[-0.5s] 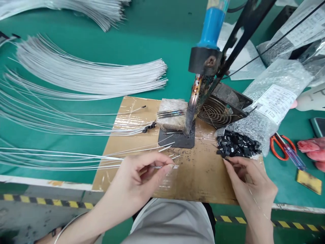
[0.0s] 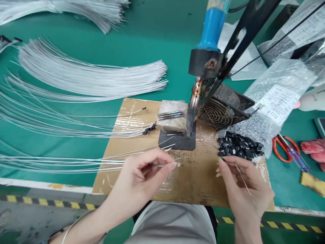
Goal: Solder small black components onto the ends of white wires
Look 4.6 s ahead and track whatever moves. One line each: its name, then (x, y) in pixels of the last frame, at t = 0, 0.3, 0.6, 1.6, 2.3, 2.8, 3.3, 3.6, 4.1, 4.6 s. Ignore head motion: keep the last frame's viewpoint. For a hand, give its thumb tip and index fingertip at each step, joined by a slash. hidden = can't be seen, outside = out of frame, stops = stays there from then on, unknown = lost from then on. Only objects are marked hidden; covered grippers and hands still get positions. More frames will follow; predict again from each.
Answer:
thin silver solder wire: (246, 185) (226, 182) (217, 180) (213, 179) (213, 173) (210, 171) stops
thin white wire strands: (80, 160) (83, 157) (87, 156) (90, 152) (92, 139) (92, 140) (92, 136) (92, 136) (89, 136) (88, 135)
small black connector: (221, 158) (197, 160) (186, 160) (184, 158) (183, 147) (183, 140) stops
left hand: (172, 164)/(172, 172) (173, 159)/(175, 167) (174, 157)/(175, 165) (177, 158)/(180, 165) (179, 145)/(179, 152) (179, 139)/(179, 145) stops
right hand: (220, 161)/(224, 159) (200, 157)/(200, 160) (188, 155)/(189, 160) (186, 153)/(187, 161) (203, 156)/(204, 166) (197, 154)/(200, 163) stops

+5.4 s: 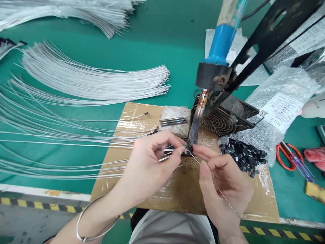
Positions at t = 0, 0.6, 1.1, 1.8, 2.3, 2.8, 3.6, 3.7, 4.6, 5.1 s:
thin white wire strands: (89, 145) (87, 145) (85, 145) (85, 144) (85, 144) (83, 144) (81, 145) stops

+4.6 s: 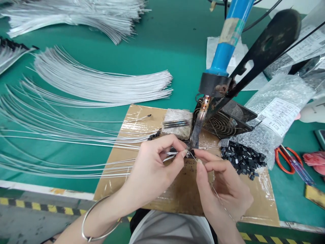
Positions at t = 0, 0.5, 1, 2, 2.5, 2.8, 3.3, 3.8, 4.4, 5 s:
thin silver solder wire: (212, 186) (212, 187) (258, 191) (253, 181) (251, 186) (253, 187) (276, 199) (253, 203) (252, 197) (236, 196)
thin white wire strands: (91, 144) (91, 144) (52, 141) hidden hidden hidden hidden hidden hidden hidden
small black connector: (191, 153) (190, 154) (140, 135) hidden hidden hidden hidden hidden hidden hidden
thin white wire strands: hidden hidden hidden hidden hidden hidden (95, 176) (94, 159) (92, 159) (95, 158)
small black connector: hidden hidden hidden hidden hidden hidden hidden (227, 164) (224, 166) (209, 169)
left hand: (184, 151)/(186, 158) (183, 151)/(185, 158) (133, 162)/(131, 144) (145, 168)/(152, 170) (151, 156)/(155, 153) (167, 153)/(169, 152) (156, 157)/(160, 158) (175, 174)/(176, 183) (178, 172)/(176, 182) (176, 167)/(177, 179)
right hand: (198, 163)/(199, 172) (199, 164)/(200, 175) (238, 162)/(244, 172) (235, 163)/(236, 169) (233, 158)/(243, 170) (239, 159)/(241, 169) (263, 166)/(259, 167) (230, 167)/(228, 166) (223, 170)/(225, 166) (210, 170)/(209, 171)

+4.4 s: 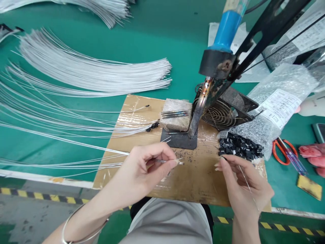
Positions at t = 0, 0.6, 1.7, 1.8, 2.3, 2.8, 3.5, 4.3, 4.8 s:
thin silver solder wire: (248, 184) (232, 184) (217, 175) (217, 174) (216, 174) (215, 174) (214, 174) (214, 169) (215, 168)
thin white wire strands: (86, 145) (90, 145) (95, 147) (95, 146) (99, 145) (98, 144) (100, 140) (101, 135) (99, 134)
small black connector: (222, 157) (207, 159) (190, 156) (190, 156) (187, 157) (187, 157) (186, 147) (187, 140) (187, 139)
left hand: (176, 161)/(174, 170) (174, 156)/(175, 167) (175, 155)/(177, 161) (175, 155)/(178, 162) (181, 156)/(183, 164) (181, 155)/(184, 163) (182, 146)/(182, 153) (183, 138)/(183, 144) (183, 138)/(183, 144)
right hand: (220, 160)/(223, 157) (208, 160)/(207, 161) (192, 155)/(189, 153) (191, 155)/(188, 152) (190, 154)/(186, 152) (189, 155)/(186, 151) (206, 155)/(204, 169) (200, 152)/(203, 161) (201, 150)/(204, 161)

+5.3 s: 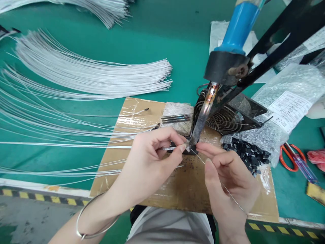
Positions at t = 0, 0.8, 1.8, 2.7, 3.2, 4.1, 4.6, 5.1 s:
thin white wire strands: (90, 146) (89, 146) (86, 146) (83, 145) (82, 145) stops
right hand: (205, 160)/(209, 171) (204, 160)/(206, 173) (201, 160)/(205, 173) (202, 161)/(205, 171) (203, 160)/(204, 172) (203, 160)/(204, 169) (202, 161)/(204, 172) (201, 160)/(201, 169)

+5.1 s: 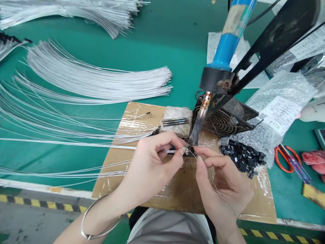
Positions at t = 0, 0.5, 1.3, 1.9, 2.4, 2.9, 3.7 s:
thin silver solder wire: (212, 184) (212, 184) (211, 184) (211, 185) (212, 187) (240, 187) (248, 187)
thin white wire strands: (90, 144) (90, 144) (90, 144) (89, 144) (90, 144) (84, 147) (55, 149)
small black connector: (190, 150) (190, 151) (190, 151) (190, 152) (190, 153) (183, 157) (163, 140)
left hand: (183, 150)/(185, 156) (182, 149)/(185, 156) (182, 150)/(185, 156) (182, 150)/(185, 158) (182, 152)/(184, 158) (176, 156)/(176, 163) (147, 158)/(149, 158)
right hand: (199, 160)/(199, 168) (198, 160)/(199, 168) (198, 160)/(199, 168) (195, 162)/(198, 168) (196, 164)/(197, 171) (226, 157)/(228, 163) (231, 158)/(233, 167)

